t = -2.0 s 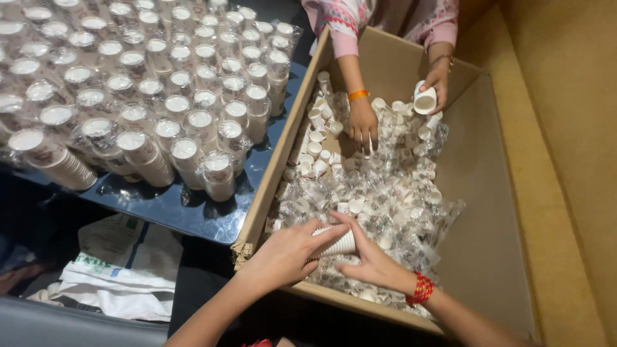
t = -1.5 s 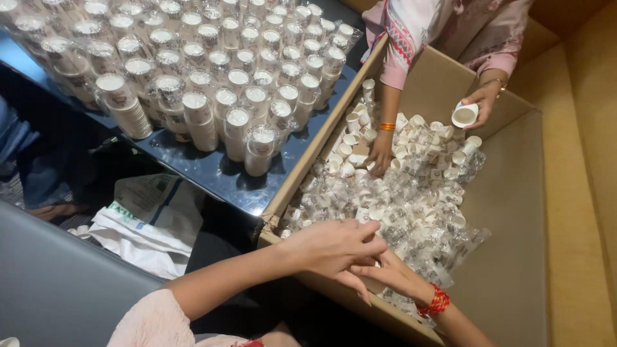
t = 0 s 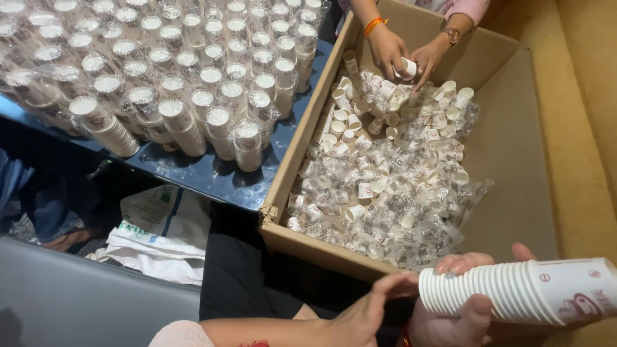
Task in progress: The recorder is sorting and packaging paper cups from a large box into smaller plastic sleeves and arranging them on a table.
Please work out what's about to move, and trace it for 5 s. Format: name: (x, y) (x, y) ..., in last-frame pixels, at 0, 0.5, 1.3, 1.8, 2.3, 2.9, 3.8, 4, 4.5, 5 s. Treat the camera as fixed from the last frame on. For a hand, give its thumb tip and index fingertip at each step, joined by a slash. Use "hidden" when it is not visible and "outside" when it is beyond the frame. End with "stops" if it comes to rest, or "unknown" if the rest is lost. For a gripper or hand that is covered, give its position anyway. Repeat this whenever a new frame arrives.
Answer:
stack of nested white paper cups: (516, 292) (379, 218) (373, 221) (373, 212) (371, 211) (369, 209) (372, 225) stops
clear printed plastic sleeve: hidden hidden hidden hidden hidden (402, 178) (397, 142) (377, 151) (363, 180) (371, 158)
left hand: outside/(406, 278) (385, 237)/(371, 174) (382, 221)/(391, 203) (379, 221)/(383, 193) (376, 216)/(379, 190) (375, 217)/(378, 196) (381, 222)/(386, 205) stops
right hand: (483, 294)/(521, 260) (355, 234)/(408, 210) (371, 272)/(389, 256) (518, 204)/(511, 194) (423, 169)/(416, 163) (410, 160)/(410, 163) (435, 141)/(445, 137) (405, 162)/(415, 155) (403, 198)/(395, 192) (398, 199)/(397, 192)

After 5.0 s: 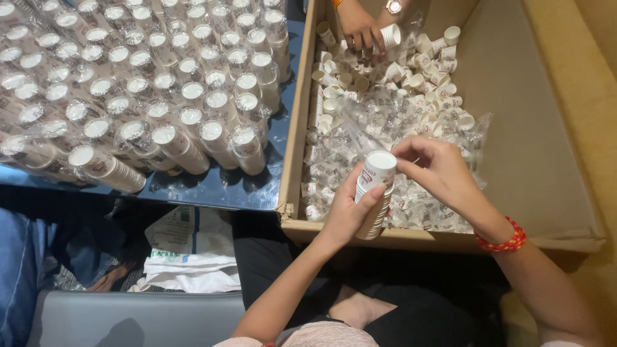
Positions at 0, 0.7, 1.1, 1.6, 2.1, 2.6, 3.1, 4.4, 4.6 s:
stack of nested white paper cups: (374, 193) (376, 196) (366, 179) (368, 185) (370, 184) (373, 187) (380, 193) stops
clear printed plastic sleeve: (362, 130) (363, 148) (356, 129) (369, 135) (374, 134) (386, 136) (385, 136) (361, 131) (360, 131)
left hand: (382, 189)/(384, 171) (389, 206)/(386, 175) (379, 183)/(373, 157) (382, 190)/(373, 162) (385, 193)/(369, 164) (386, 195)/(379, 169) (394, 205)/(382, 170) (365, 151)/(363, 147) (369, 156)/(367, 150)
right hand: (397, 164)/(394, 157) (374, 159)/(378, 158) (392, 164)/(393, 153) (390, 146)/(392, 139) (412, 149)/(400, 145) (416, 147)/(412, 134) (412, 153)/(415, 149) (380, 187)/(393, 164) (375, 187)/(392, 165)

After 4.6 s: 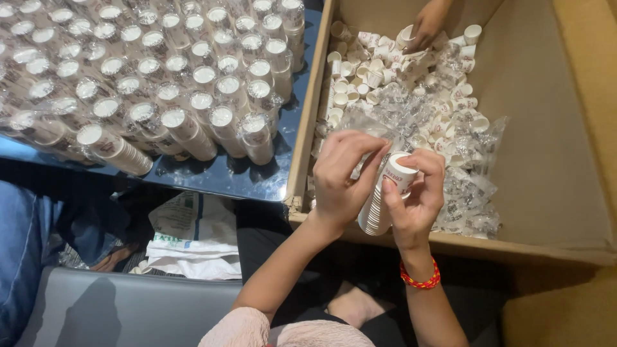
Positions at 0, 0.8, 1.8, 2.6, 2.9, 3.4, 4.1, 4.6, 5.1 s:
stack of nested white paper cups: (388, 193) (395, 190) (391, 190) (387, 196) (387, 192) (384, 189) (386, 187) (377, 203) (335, 186)
clear printed plastic sleeve: (374, 123) (371, 127) (377, 105) (440, 135) (424, 142) (395, 152) (393, 158) (376, 196) (338, 187)
left hand: (383, 149)/(381, 143) (389, 178)/(390, 164) (378, 196)/(383, 191) (350, 209)/(361, 201) (351, 213)/(359, 203) (350, 225)/(356, 216) (347, 225)/(353, 218) (358, 204)/(358, 196) (376, 220)/(379, 207)
right hand: (385, 182)/(404, 161) (383, 190)/(427, 164) (415, 192)/(421, 188) (408, 211)/(414, 206) (406, 215)/(408, 209) (400, 223)/(403, 218) (396, 228)/(400, 222) (400, 212)/(408, 206) (388, 221)/(385, 217)

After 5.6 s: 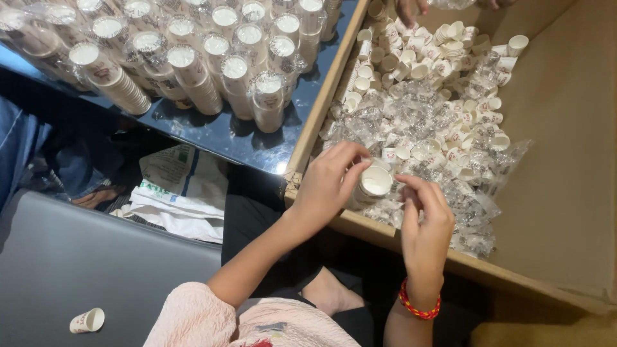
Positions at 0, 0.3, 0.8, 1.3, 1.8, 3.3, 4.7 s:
stack of nested white paper cups: (371, 184) (440, 184) (381, 176) (344, 162) (367, 201) hidden (151, 95)
clear printed plastic sleeve: (371, 181) (442, 173) (398, 167) (344, 160) (369, 202) hidden (151, 95)
left hand: (369, 168)/(367, 153) (366, 158)/(361, 133) (388, 201)/(381, 132) (373, 176)/(347, 143) (325, 176)/(307, 154) (387, 254)/(362, 224) (386, 239)/(360, 212)
right hand: (410, 196)/(402, 177) (473, 190)/(481, 180) (415, 202)/(418, 200) (349, 212)/(396, 166) (396, 208)/(426, 186) (452, 225)/(452, 222) (487, 248)/(470, 248)

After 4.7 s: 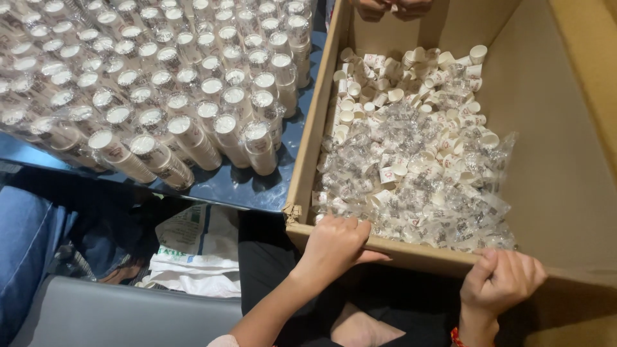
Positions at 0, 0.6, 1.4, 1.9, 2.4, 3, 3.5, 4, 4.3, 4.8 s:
bunch of empty clear plastic sleeves: (410, 178) (410, 178) (410, 178) (410, 178) (410, 178) (415, 169) (420, 160) (432, 164) (444, 152) (434, 163)
left hand: (387, 260)/(357, 238) (394, 243)/(357, 237) (376, 228)/(356, 230) (386, 223)/(369, 225) (427, 177)/(424, 179) (405, 173)/(405, 167) (409, 183)/(408, 172) (405, 165)/(412, 131) (420, 160)/(430, 124) (414, 162)/(406, 135)
right hand: (492, 252)/(478, 256) (495, 253)/(473, 254) (528, 323)/(530, 324) (491, 282)/(486, 279) (419, 232)/(423, 229) (353, 218)/(341, 210) (413, 212)/(400, 206) (431, 142)/(434, 144) (445, 153)/(434, 166) (435, 170)/(433, 169)

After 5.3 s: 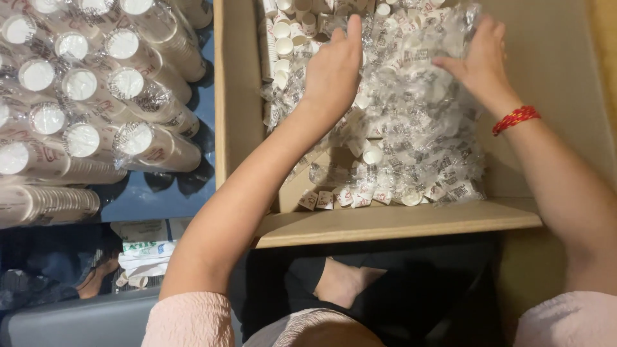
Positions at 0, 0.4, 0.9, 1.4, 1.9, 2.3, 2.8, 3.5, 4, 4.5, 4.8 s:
bunch of empty clear plastic sleeves: (410, 87) (405, 96) (403, 83) (408, 81) (394, 77) (390, 67) (393, 71) (399, 80) (406, 73) (409, 98) (408, 99)
handful of white paper cups with red print: hidden hidden hidden (377, 195) (377, 195) (377, 195) (362, 192) (384, 195) (381, 169) (439, 16) (437, 8)
left hand: (344, 64)/(350, 26) (345, 63)/(351, 37) (346, 66)/(356, 48) (343, 94)/(353, 73) (344, 121)/(348, 108) (351, 119)/(352, 107) (351, 120)/(355, 108) (351, 126)/(351, 114) (348, 126)/(350, 115) (355, 65)/(352, 37) (379, 54)/outside
right hand: (433, 59)/(474, 22) (360, 181)/(359, 169) (410, 134)/(409, 134) (413, 127)/(407, 122) (396, 152)/(393, 117) (391, 150)/(394, 118) (365, 205)/(357, 179) (394, 204)/(371, 190) (395, 183)/(372, 162) (429, 44)/outside (440, 15)/outside

